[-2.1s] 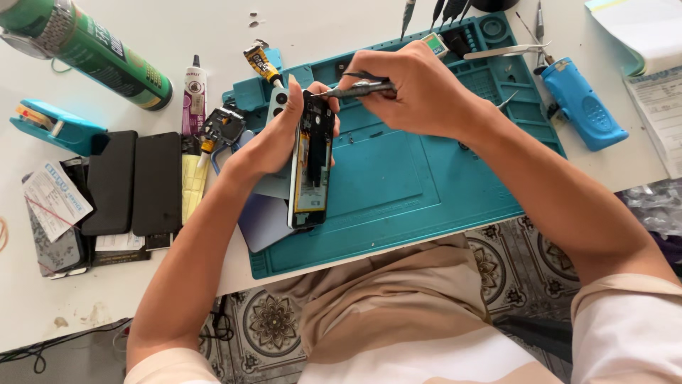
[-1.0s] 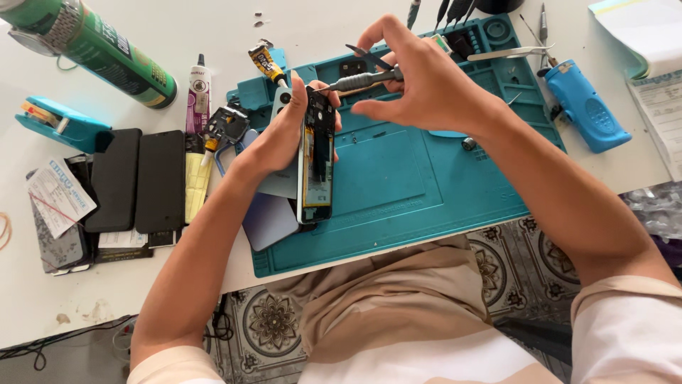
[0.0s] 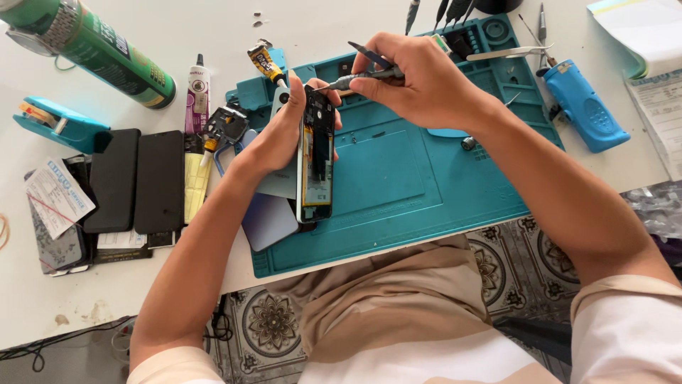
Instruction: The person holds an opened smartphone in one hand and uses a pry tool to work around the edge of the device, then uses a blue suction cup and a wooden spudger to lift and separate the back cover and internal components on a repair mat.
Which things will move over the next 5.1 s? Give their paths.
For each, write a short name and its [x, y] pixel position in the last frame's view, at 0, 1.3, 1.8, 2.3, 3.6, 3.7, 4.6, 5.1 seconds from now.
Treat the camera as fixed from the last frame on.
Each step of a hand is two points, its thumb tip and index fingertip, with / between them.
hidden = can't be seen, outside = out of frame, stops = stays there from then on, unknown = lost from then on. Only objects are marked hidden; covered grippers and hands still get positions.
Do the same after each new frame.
opened smartphone: [317, 154] [229, 167] [219, 167] [237, 163] [92, 193] [103, 197] [150, 204] [145, 212]
gray precision screwdriver: [369, 77] [258, 96] [255, 90] [267, 90] [93, 132] [99, 138] [152, 154] [148, 161]
thin dark blue pry tool: [376, 58] [275, 77] [274, 70] [288, 72] [126, 114] [133, 119] [178, 137] [175, 139]
left hand: [281, 80]/[330, 108] [186, 95]/[253, 118] [171, 96]/[243, 120] [191, 94]/[259, 119] [27, 130]/[129, 145] [32, 134]/[131, 149] [90, 149]/[173, 158] [86, 160]/[169, 167]
right hand: [352, 86]/[359, 74] [260, 109]/[266, 80] [255, 101]/[266, 86] [265, 103]/[278, 87] [110, 138]/[131, 125] [111, 141]/[131, 128] [162, 165]/[165, 136] [159, 162]/[172, 148]

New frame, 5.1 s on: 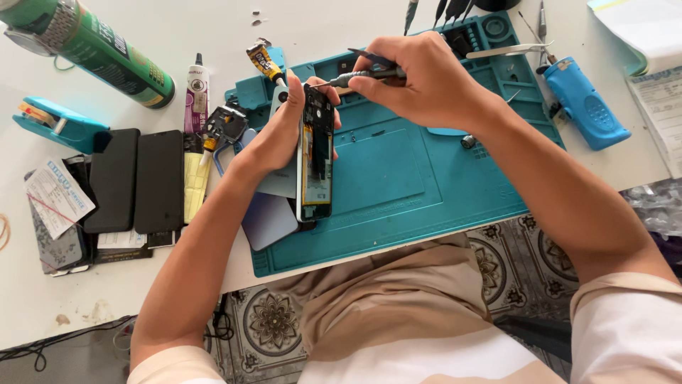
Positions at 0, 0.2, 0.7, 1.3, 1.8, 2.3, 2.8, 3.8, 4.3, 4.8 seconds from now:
opened smartphone: [317, 153] [292, 129] [240, 147] [163, 171] [136, 201] [65, 283] outside outside hidden hidden
gray precision screwdriver: [367, 76] [338, 43] [362, 57] [292, 111] [292, 111] [292, 111] [292, 111] [292, 111] [292, 111] [327, 221]
thin dark blue pry tool: [377, 59] [360, 37] [370, 54] [253, 93] [242, 92] [202, 101] [92, 178] [152, 282] [215, 222] [216, 242]
left hand: [284, 80]/[332, 106] [254, 51]/[308, 84] [192, 49]/[277, 93] [80, 71]/[209, 122] [68, 122]/[181, 141] outside/[115, 179] unknown
right hand: [356, 86]/[364, 73] [324, 56]/[334, 45] [359, 79]/[370, 57] [167, 99]/[160, 80] [141, 106]/[157, 108] [59, 176]/[81, 177] outside outside outside unknown

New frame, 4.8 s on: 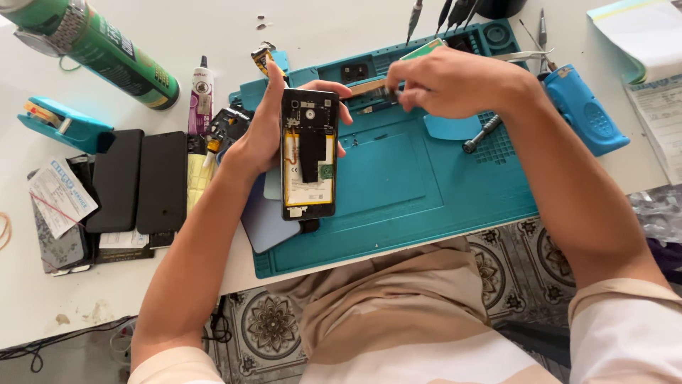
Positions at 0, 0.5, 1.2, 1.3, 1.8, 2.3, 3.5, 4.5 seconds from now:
opened smartphone: [309, 154] [327, 168] [331, 164] [330, 164] [332, 169] [327, 166] [307, 175] [276, 183]
gray precision screwdriver: [410, 105] [375, 109] [377, 110] [376, 109] [379, 112] [372, 113] [381, 122] [364, 133]
thin dark blue pry tool: [385, 105] [362, 119] stops
left hand: [266, 65]/[344, 98] [286, 97]/[352, 117] [294, 100]/[353, 116] [294, 100]/[353, 116] [308, 107]/[354, 125] [308, 105]/[347, 123] [284, 111]/[331, 126] [249, 120]/[305, 133]
right hand: [404, 101]/[394, 90] [368, 127]/[364, 115] [367, 124]/[365, 113] [365, 124]/[364, 113] [360, 119]/[368, 115] [370, 122]/[362, 94] [366, 143]/[370, 124] [338, 139]/[369, 143]

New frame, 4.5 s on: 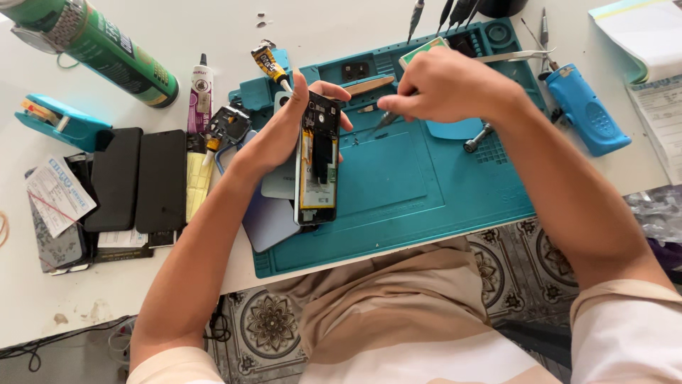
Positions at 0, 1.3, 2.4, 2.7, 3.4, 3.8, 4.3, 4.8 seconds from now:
gray precision screwdriver: [399, 110] [533, 133] [391, 118] [395, 110] [393, 108] [396, 112] [394, 111] [402, 106]
right hand: [385, 108]/[419, 114] [520, 155]/[529, 144] [389, 122]/[392, 116] [395, 120]/[392, 105] [390, 116]/[383, 108] [394, 124]/[386, 115] [390, 113]/[390, 114] [396, 115]/[398, 109]

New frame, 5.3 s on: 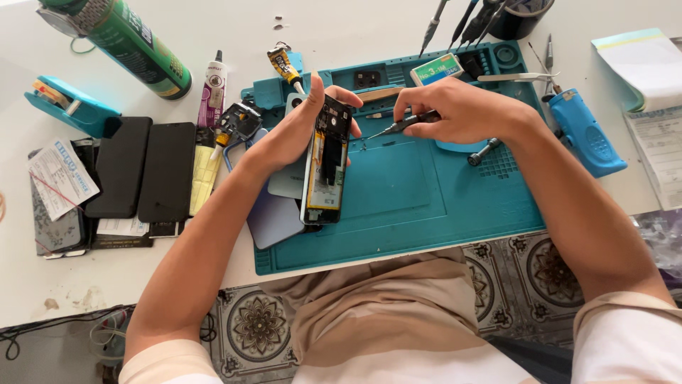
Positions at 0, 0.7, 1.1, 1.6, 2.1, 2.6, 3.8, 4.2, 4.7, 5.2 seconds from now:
gray precision screwdriver: [411, 122] [409, 100] [406, 109] [401, 124] [397, 129] [398, 132] [401, 126] [401, 126] [401, 126] [428, 114]
left hand: [310, 80]/[358, 108] [306, 76]/[361, 107] [292, 62]/[367, 103] [292, 62]/[365, 99] [296, 67]/[365, 103] [303, 71]/[363, 100] [313, 74]/[361, 105] stops
right hand: [408, 135]/[400, 119] [411, 112]/[407, 96] [393, 121]/[393, 108] [389, 142]/[382, 123] [380, 143]/[387, 126] [379, 147]/[383, 130] [389, 150]/[386, 87] [402, 137]/[393, 88] [393, 144]/[391, 121] [416, 123]/[419, 114]

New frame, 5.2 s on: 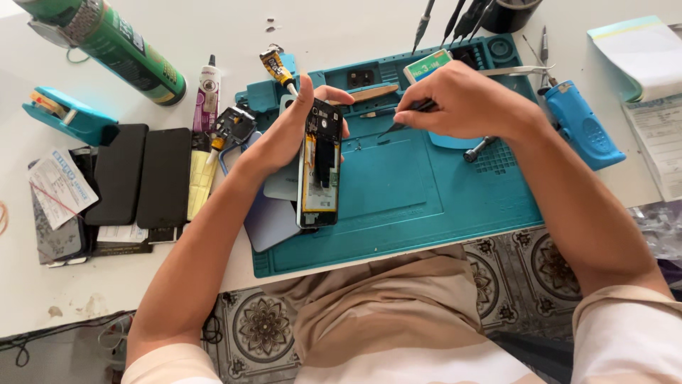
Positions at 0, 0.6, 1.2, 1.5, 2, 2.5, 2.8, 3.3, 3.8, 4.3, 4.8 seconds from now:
gray precision screwdriver: [413, 113] [411, 114] [407, 117] [412, 117] [410, 113] [408, 113] [407, 116] [408, 116] [408, 115] [403, 102] [382, 119]
left hand: [300, 78]/[352, 105] [302, 78]/[353, 105] [304, 79]/[354, 105] [303, 79]/[353, 106] [301, 81]/[352, 106] [303, 80]/[352, 107] [303, 80]/[352, 107] [305, 78]/[355, 100] [315, 80]/[356, 98] [310, 79]/[351, 89] [303, 80]/[358, 103]
right hand: [402, 122]/[405, 113] [399, 124]/[401, 116] [392, 126]/[406, 128] [398, 122]/[425, 128] [402, 125]/[404, 113] [401, 130]/[400, 111] [402, 130]/[404, 117] [401, 128]/[405, 118] [400, 127]/[406, 117] [402, 117]/[399, 98] [376, 133]/[367, 114]

